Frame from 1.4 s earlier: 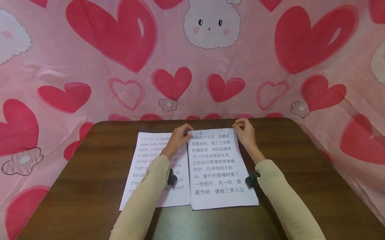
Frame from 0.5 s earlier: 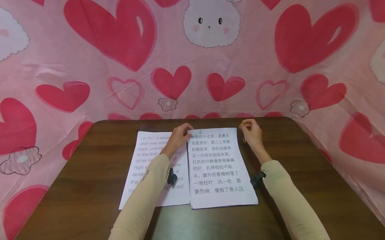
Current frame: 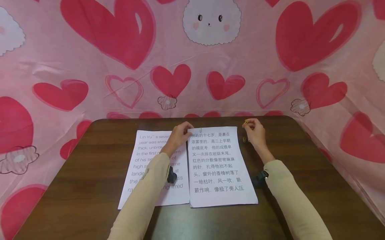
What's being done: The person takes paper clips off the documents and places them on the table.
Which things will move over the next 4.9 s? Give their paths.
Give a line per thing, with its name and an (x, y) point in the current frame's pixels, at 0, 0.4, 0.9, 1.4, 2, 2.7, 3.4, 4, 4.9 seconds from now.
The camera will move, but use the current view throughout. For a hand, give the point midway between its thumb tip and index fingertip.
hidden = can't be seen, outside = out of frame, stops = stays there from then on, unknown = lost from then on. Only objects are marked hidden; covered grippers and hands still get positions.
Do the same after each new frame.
yellow paper clip: (245, 123) (248, 124) (252, 126) (254, 131) (257, 136) (255, 138) stops
right hand: (247, 123) (250, 123) (253, 125) (256, 131) (259, 136) (257, 137) (254, 127) (233, 117) (206, 122)

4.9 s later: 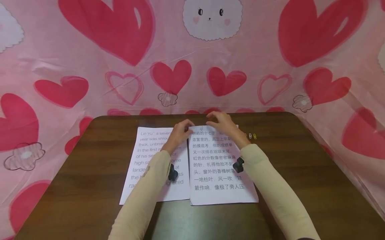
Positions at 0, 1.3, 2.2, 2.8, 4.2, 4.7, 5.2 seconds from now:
green paper clip: (202, 129) (201, 128) (201, 128) (200, 127) (212, 120) (228, 122) (244, 125)
right hand: (207, 120) (202, 128) (200, 129) (199, 128) (212, 118) (229, 121) (246, 123)

